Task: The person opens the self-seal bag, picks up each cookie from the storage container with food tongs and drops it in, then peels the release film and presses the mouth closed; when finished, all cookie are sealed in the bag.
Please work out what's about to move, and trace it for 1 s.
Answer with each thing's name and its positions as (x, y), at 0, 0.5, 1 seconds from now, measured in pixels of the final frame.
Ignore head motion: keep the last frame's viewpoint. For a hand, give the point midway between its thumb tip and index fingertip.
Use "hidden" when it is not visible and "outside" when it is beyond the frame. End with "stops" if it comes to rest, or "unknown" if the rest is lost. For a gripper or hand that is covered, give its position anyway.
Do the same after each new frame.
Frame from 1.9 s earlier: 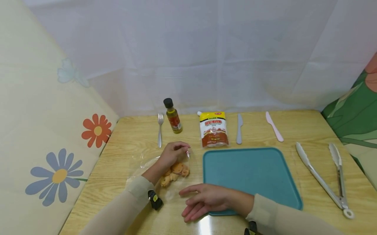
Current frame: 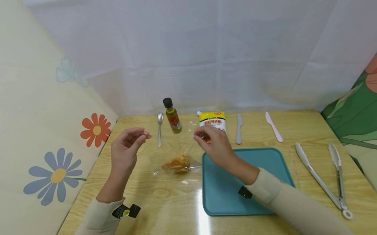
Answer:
right hand: (182, 136) (186, 131) (188, 130)

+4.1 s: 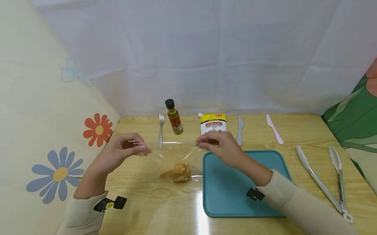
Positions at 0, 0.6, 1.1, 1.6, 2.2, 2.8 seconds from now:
clear self-seal bag of cookies: (175, 163) (164, 186) (173, 173) (174, 172) (176, 176) (176, 177)
left hand: (134, 148) (121, 161) (142, 143) (153, 150) (162, 164) (161, 166)
right hand: (185, 144) (175, 159) (182, 137) (180, 143) (168, 163) unknown

